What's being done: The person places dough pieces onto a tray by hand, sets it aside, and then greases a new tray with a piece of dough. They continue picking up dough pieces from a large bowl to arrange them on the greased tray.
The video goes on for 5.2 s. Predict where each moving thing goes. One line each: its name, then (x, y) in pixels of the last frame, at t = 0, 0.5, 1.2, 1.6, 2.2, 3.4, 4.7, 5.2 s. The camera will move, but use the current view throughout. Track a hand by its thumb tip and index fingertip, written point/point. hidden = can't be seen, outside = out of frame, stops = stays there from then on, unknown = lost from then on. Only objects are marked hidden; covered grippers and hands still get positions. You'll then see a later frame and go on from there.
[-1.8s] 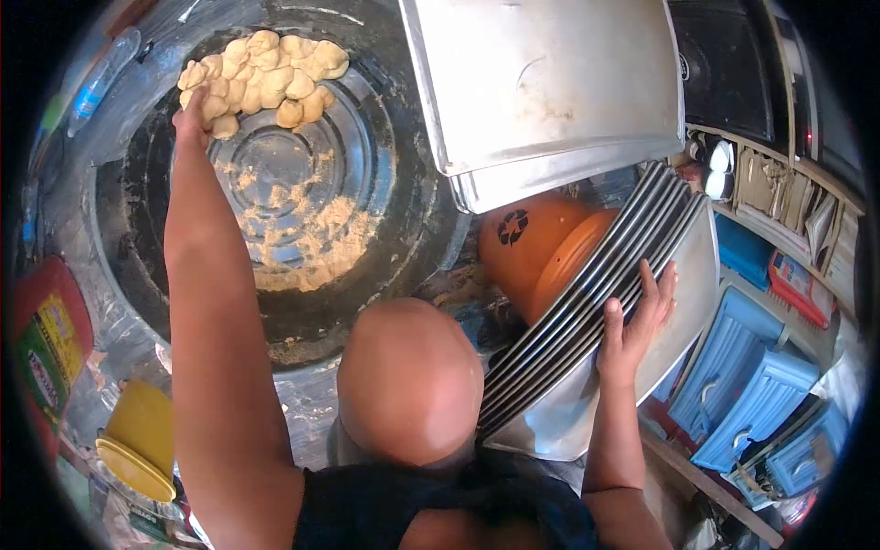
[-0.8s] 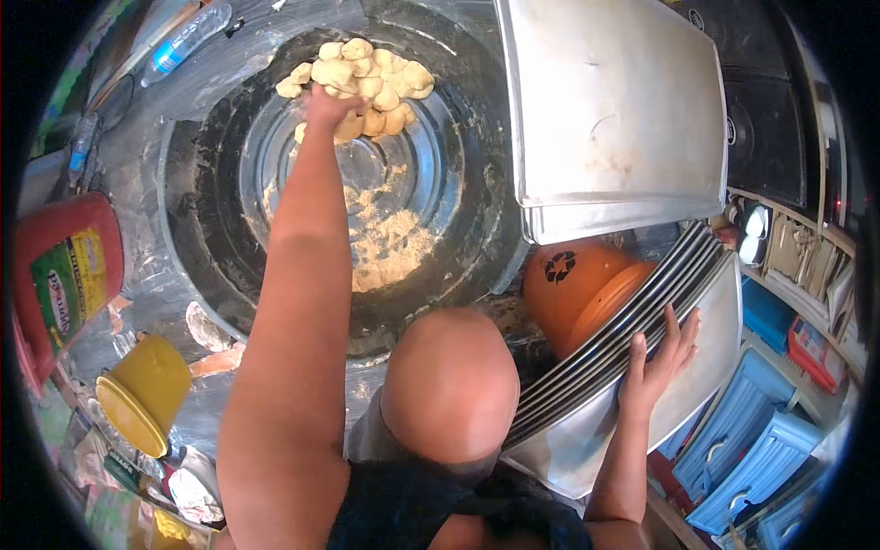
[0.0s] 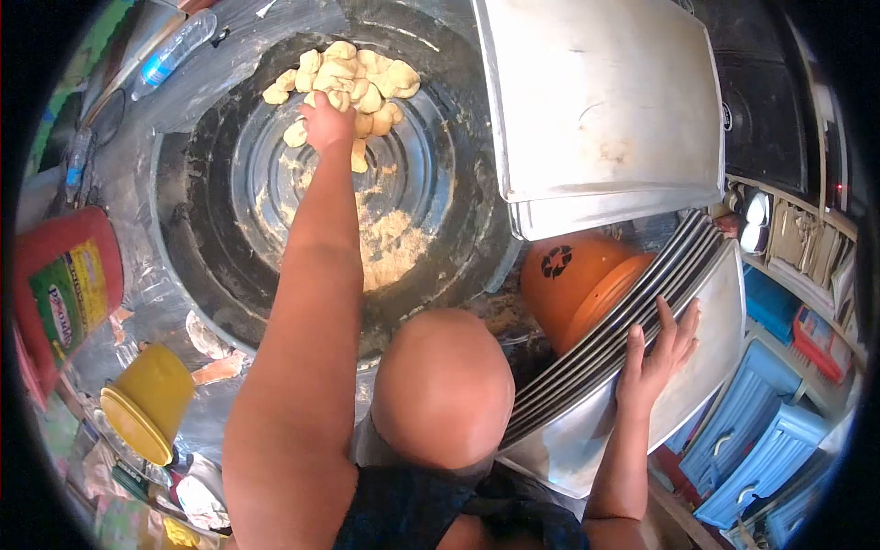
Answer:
dough piece: hidden hidden hidden hidden (642, 426) (642, 426) (642, 426) (719, 356)
dough piece: hidden hidden hidden hidden (678, 383) (652, 383) (681, 366) (681, 371)
left hand: (355, 111)/(320, 96) (318, 167)/(294, 171) (318, 272)/(330, 227) (620, 487)/(644, 440) (693, 397)/(674, 374) (651, 393)/(657, 372) (675, 372)/(693, 354) (669, 379)/(695, 361)
right hand: (634, 326)/(663, 303) (634, 325)/(660, 301) (643, 340)/(682, 315) (641, 484)/(673, 429) (711, 404)/(729, 388) (681, 402)/(698, 380) (666, 422)/(687, 397) (718, 363)/(737, 352)

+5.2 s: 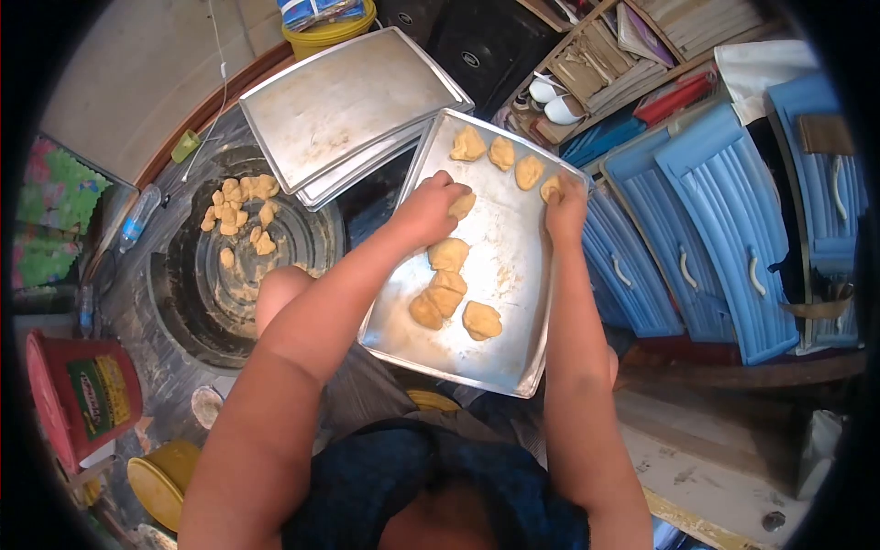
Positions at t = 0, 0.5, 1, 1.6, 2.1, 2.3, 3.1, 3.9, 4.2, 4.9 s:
dough piece: (462, 205) (458, 186) stops
dough piece: (447, 254) (461, 237) (487, 200) stops
dough piece: hidden hidden hidden (480, 253) (529, 239) (546, 226) stops
left hand: (455, 216)/(466, 189) (455, 196)/(456, 178) (463, 211)/(471, 191) (483, 228)/(489, 218) (476, 225)/(477, 217) (455, 312)/(460, 283) (451, 258)/(458, 234) (232, 231)/(218, 223) (275, 250)/(266, 225) (278, 220)/(274, 215)
right hand: (558, 193)/(565, 171) (468, 239)/(473, 220) (448, 292)/(447, 270) (521, 208)/(526, 204) (522, 249)/(532, 233) (541, 230)/(555, 215) (495, 313)/(492, 278) (304, 234)/(297, 191) (252, 251)/(259, 231) (261, 235)/(270, 208)

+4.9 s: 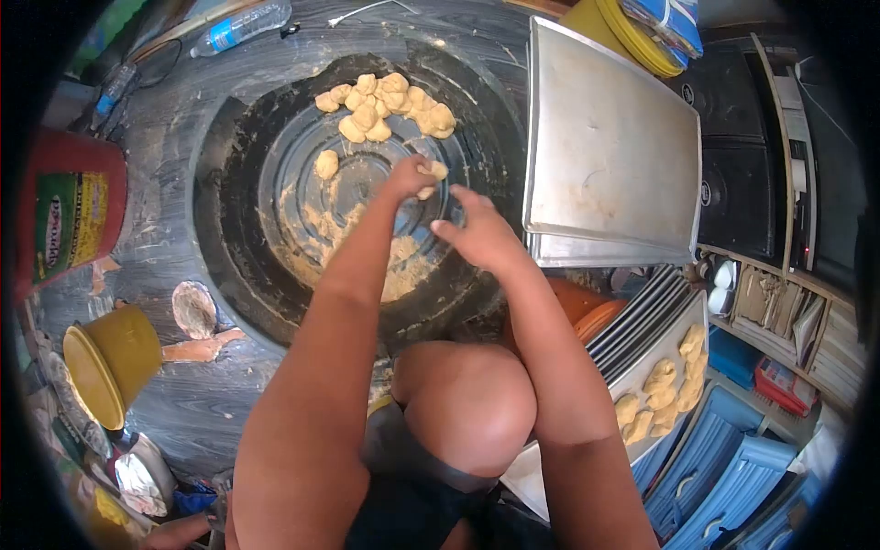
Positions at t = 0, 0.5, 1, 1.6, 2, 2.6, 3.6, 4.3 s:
dough piece: (556, 450) (556, 450) (556, 450) (556, 450) (556, 450) (556, 450) (623, 417) (625, 404)
dough piece: hidden hidden hidden hidden (601, 468) hidden (632, 426) (632, 426)
dough piece: hidden hidden hidden hidden (590, 441) (590, 441) (634, 440) hidden
left hand: (428, 176)/(425, 163) (357, 149)/(324, 142) (377, 143)/(366, 115) (372, 284)/(364, 230) (561, 480)/(588, 471) (592, 457)/(601, 447) (627, 431)/(634, 418) (611, 417)/(637, 399)
right hand: (434, 226)/(461, 187) (418, 234)/(420, 209) (445, 245)/(439, 222) (587, 463)/(611, 448) (592, 475)/(613, 465) (632, 442)/(653, 425) (635, 449)/(639, 445) (657, 412)/(674, 397)

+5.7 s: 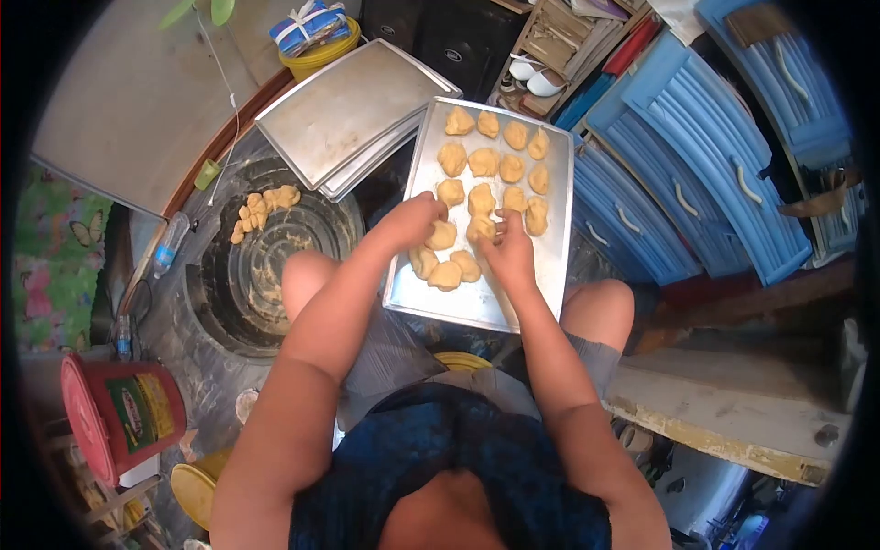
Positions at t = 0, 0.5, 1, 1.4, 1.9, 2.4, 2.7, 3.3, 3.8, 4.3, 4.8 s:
dough piece: (466, 265) (473, 274) (509, 245) stops
dough piece: (444, 275) (444, 275) (444, 275) (486, 275) (529, 254) stops
dough piece: hidden hidden hidden hidden hidden hidden hidden hidden hidden (241, 216) (266, 236)
left hand: (430, 234)/(444, 217) (457, 235)/(465, 219) (467, 245)/(472, 233) (439, 235)/(442, 222) (503, 269)/(516, 247) (448, 254)/(443, 238) (429, 274)/(436, 257) (246, 239)/(237, 236) (269, 214)/(260, 194) (244, 219)/(241, 216) (266, 248)/(262, 231)
right hand: (478, 238)/(490, 221) (475, 286)/(477, 266) (491, 269)/(498, 252) (494, 282)/(492, 267) (525, 268)/(532, 254) (533, 220)/(541, 199) (498, 230)/(508, 202) (246, 241)/(246, 232) (250, 234)/(247, 218) (247, 217)/(247, 193) (278, 237)/(274, 221)

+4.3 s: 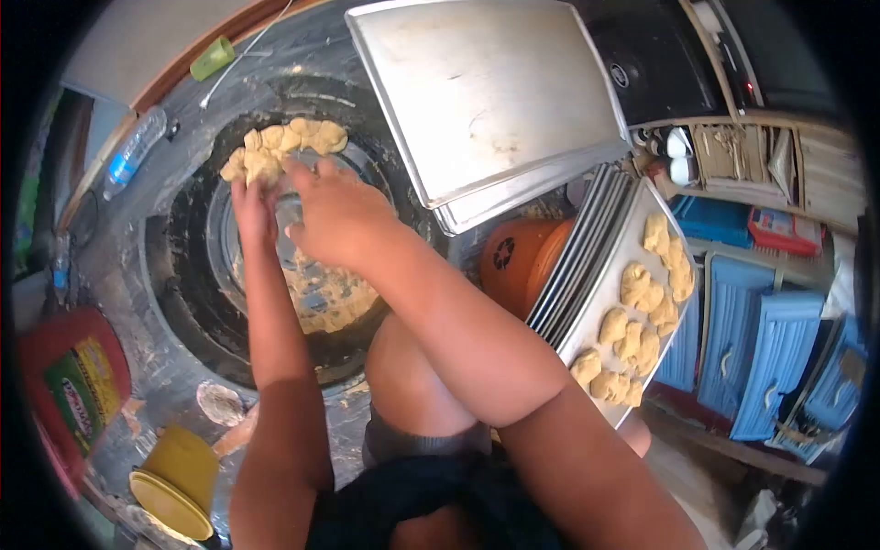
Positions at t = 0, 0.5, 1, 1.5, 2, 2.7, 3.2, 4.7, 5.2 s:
clump of dough pieces: hidden hidden hidden hidden (316, 156) (324, 135) (332, 220) (548, 484) (585, 395)
dough piece: (256, 166) (423, 401) (585, 420) hidden hidden hidden hidden (574, 410) (574, 410)
left hand: (262, 176)/(256, 165) (430, 438)/(419, 401) (576, 445)/(590, 430) (578, 444)/(600, 431) (296, 195)/(292, 180) (345, 153)/(335, 130) (338, 218)/(339, 214) (567, 493)/(559, 467) (611, 414)/(604, 381)
right hand: (295, 230)/(299, 167) (474, 441)/(448, 385) (600, 429)/(619, 416) (602, 433)/(611, 424) (416, 275)/(412, 249) (434, 259)/(431, 236) (419, 281)/(419, 248) (614, 432)/(625, 422) (651, 389)/(657, 378)

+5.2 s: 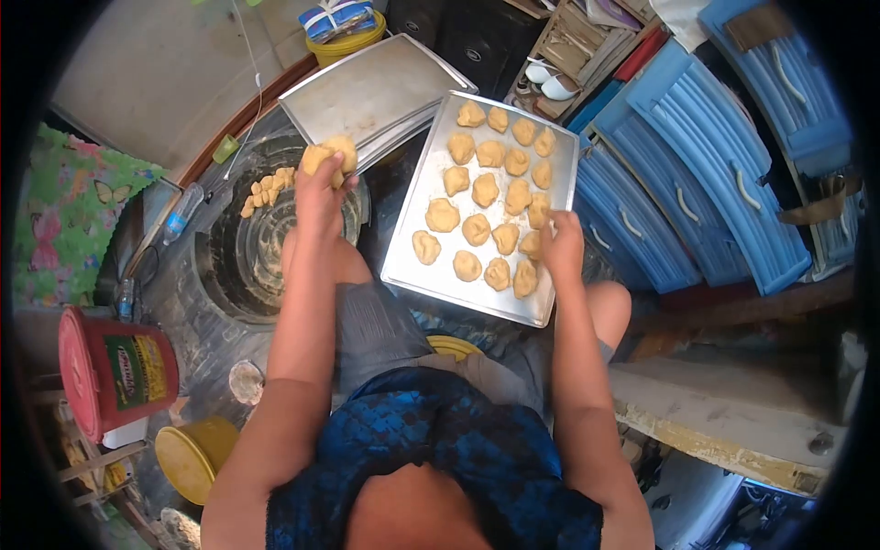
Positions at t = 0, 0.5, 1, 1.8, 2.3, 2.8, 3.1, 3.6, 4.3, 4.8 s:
metal baking tray: (374, 94) (374, 94) (374, 94) (374, 94) (374, 94) (369, 97) (362, 85) (366, 67) (490, 197) (487, 203)
clump of dough pieces: (330, 157) (393, 124) (416, 127) (397, 118) (251, 141) (249, 135) (253, 133) (244, 144) (410, 150) (415, 168)
left hand: (337, 154)/(332, 145) (397, 121)/(393, 117) (424, 127)/(420, 119) (403, 115)/(398, 109) (250, 135)/(244, 139) (249, 128)/(243, 132) (253, 125)/(246, 129) (244, 139)/(236, 143) (414, 148)/(415, 145) (419, 169)/(418, 163)
right hand: (546, 225)/(546, 213) (543, 174)/(547, 161) (520, 217)/(522, 185) (499, 168)/(509, 140) (321, 167)/(327, 178) (340, 153)/(318, 173) (334, 125)/(321, 141) (413, 80)/(412, 72) (544, 291)/(546, 291) (561, 294)/(568, 284)

